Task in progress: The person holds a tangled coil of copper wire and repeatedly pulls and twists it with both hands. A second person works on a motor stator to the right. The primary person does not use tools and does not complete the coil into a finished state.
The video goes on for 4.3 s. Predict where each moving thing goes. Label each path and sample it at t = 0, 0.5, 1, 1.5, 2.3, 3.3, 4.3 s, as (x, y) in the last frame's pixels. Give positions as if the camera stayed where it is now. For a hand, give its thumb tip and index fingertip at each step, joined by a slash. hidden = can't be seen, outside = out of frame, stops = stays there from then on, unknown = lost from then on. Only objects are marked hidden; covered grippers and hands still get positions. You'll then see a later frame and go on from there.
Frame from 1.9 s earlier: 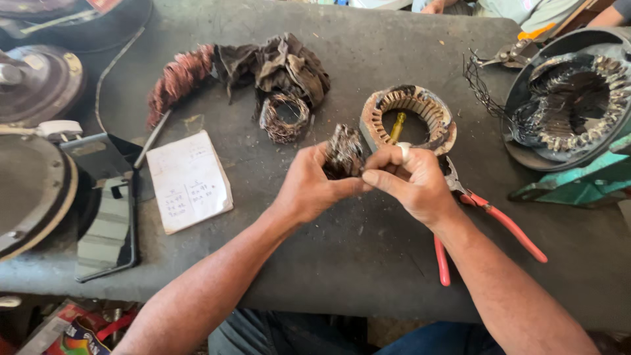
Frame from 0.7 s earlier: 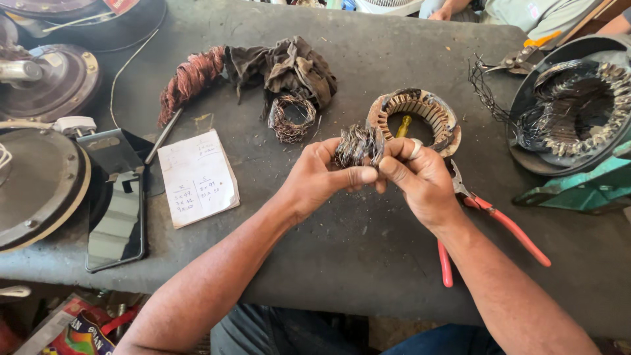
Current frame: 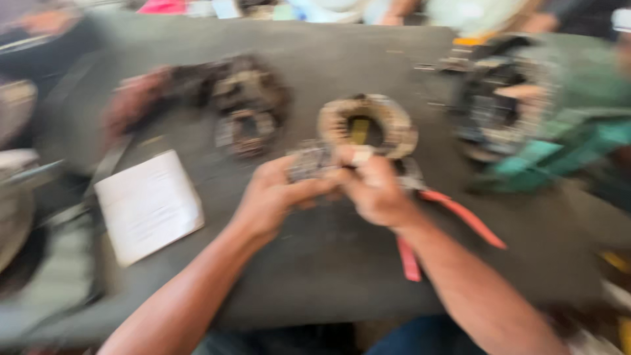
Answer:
tangled dark copper wire coil: (312, 163) (317, 159) (321, 165) (325, 174) (318, 164) (311, 161) (312, 163)
left hand: (327, 182)/(329, 175) (323, 180)/(325, 171) (331, 189)/(330, 177) (335, 187)/(335, 189) (335, 194)/(328, 178) (330, 184)/(327, 175) (314, 156)/(319, 167)
right hand: (328, 170)/(328, 176) (338, 173)/(340, 166) (339, 180)/(342, 177) (346, 191)/(347, 190) (348, 180)/(346, 179) (343, 164)/(339, 170) (359, 150)/(353, 160)

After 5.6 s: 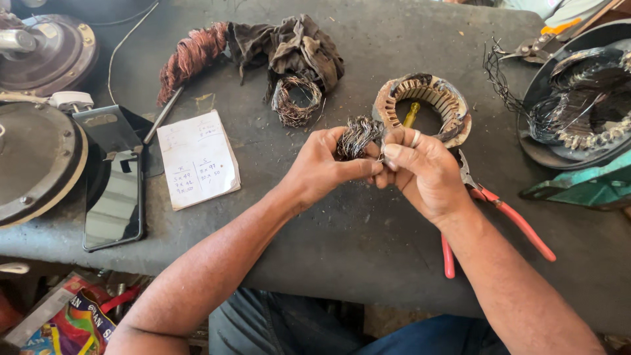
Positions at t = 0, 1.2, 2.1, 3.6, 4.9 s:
tangled dark copper wire coil: (360, 138) (362, 143) (352, 130) (292, 54) (381, 108)
left hand: (375, 165)/(374, 154) (374, 162)/(369, 158) (367, 146)/(363, 144) (310, 72)/(309, 80) (384, 128)/(388, 127)
right hand: (393, 149)/(390, 152) (398, 156)/(391, 154) (394, 150)/(386, 143) (321, 250)/(336, 249) (470, 117)/(457, 117)

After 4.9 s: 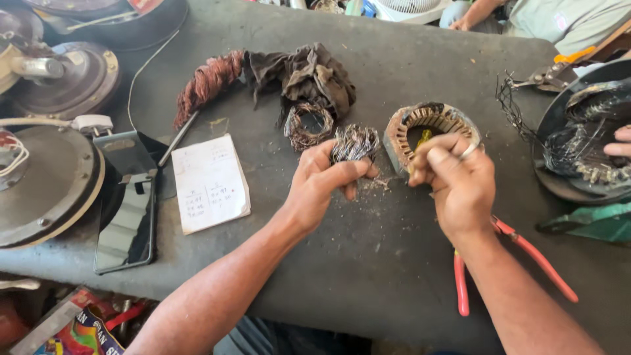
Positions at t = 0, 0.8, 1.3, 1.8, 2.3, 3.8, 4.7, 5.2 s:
tangled dark copper wire coil: (355, 145) (336, 144) (337, 146) (335, 146) (342, 151) (359, 169) stops
left hand: (358, 163)/(364, 161) (339, 160)/(344, 160) (340, 161)/(344, 163) (340, 161)/(344, 163) (348, 164)/(350, 166) (362, 162)/(362, 180) (353, 153)/(359, 174) (353, 153)/(356, 172)
right hand: (437, 150)/(427, 150) (472, 129)/(465, 120) (439, 146)/(439, 133) (445, 131)/(449, 124) (417, 160)/(408, 157) (384, 172)/(375, 174) (380, 176)/(373, 171) (378, 175)/(371, 172)

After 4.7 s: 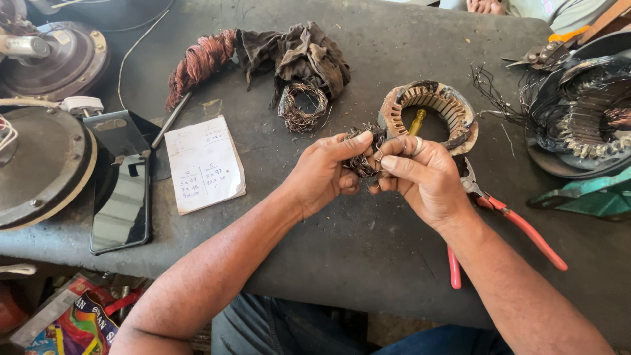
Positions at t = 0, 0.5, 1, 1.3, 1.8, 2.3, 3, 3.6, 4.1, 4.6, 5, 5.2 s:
tangled dark copper wire coil: (365, 152) (365, 151) (365, 154) (364, 154) (363, 153) (358, 149) (362, 139) (370, 138) (377, 141) (374, 141) stops
left hand: (363, 133)/(368, 155) (363, 132)/(365, 154) (366, 136)/(366, 156) (365, 136)/(365, 157) (363, 134)/(361, 152) (355, 126)/(354, 146) (365, 130)/(365, 147) (369, 137)/(377, 146) (356, 125)/(367, 148) (376, 160)/(375, 150) (372, 151)/(372, 151) (370, 150)/(370, 153)
right hand: (390, 159)/(383, 153) (388, 158)/(381, 153) (384, 161)/(381, 158) (384, 163)/(381, 161) (399, 152)/(384, 160) (406, 145)/(386, 152) (395, 148)/(381, 151) (402, 142)/(386, 142) (424, 130)/(409, 148) (401, 149)/(396, 146) (399, 147)/(391, 149) (399, 146)/(389, 147)

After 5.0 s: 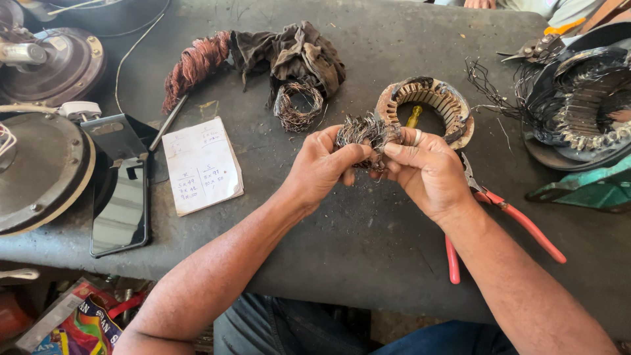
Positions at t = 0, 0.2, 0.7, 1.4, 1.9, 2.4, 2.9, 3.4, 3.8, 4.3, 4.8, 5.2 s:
left hand: (367, 148)/(367, 148) (365, 147)/(365, 150) (362, 142)/(361, 149) (359, 139)/(358, 145) (359, 138)/(357, 144) (356, 137)/(355, 142) (358, 138)/(357, 143) (363, 139)/(361, 141) (366, 139)/(363, 140) (365, 142)/(364, 143) (364, 143)/(366, 144) (362, 152)/(363, 143)
right hand: (393, 143)/(386, 145) (393, 143)/(384, 144) (398, 140)/(382, 148) (391, 145)/(381, 149) (389, 144)/(381, 149) (386, 145)/(382, 155) (390, 146)/(380, 154) (394, 144)/(378, 145) (394, 141)/(380, 144) (393, 151)/(382, 152) (396, 158)/(380, 144) (395, 149)/(383, 143)

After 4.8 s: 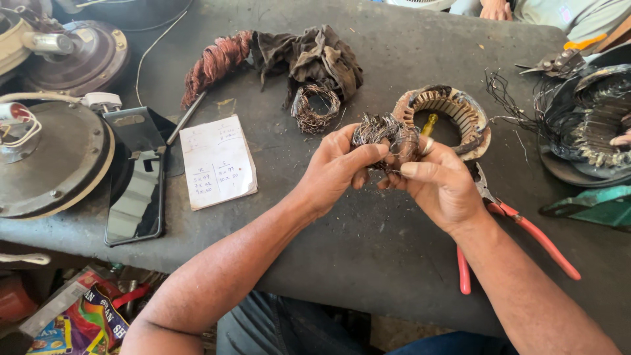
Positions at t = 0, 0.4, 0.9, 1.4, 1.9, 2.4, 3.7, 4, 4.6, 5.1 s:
tangled dark copper wire coil: (385, 139) (383, 136) (383, 136) (386, 139) (383, 137) (382, 139) (385, 145) (383, 146) (388, 149) (395, 147)
left hand: (382, 147)/(384, 148) (379, 156)/(380, 147) (379, 154)/(384, 145) (384, 157)/(386, 149) (383, 156)/(383, 145) (386, 138)/(385, 153) (393, 175)/(387, 158) (393, 177)/(385, 158) (383, 135)/(388, 157) (377, 134)/(389, 152)
right hand: (413, 163)/(397, 148) (411, 154)/(400, 148) (413, 153)/(402, 154) (416, 157)/(391, 146) (412, 152)/(396, 145) (416, 148)/(411, 164) (421, 154)/(401, 153) (417, 153)/(397, 147) (432, 137)/(416, 157) (418, 141)/(408, 150)

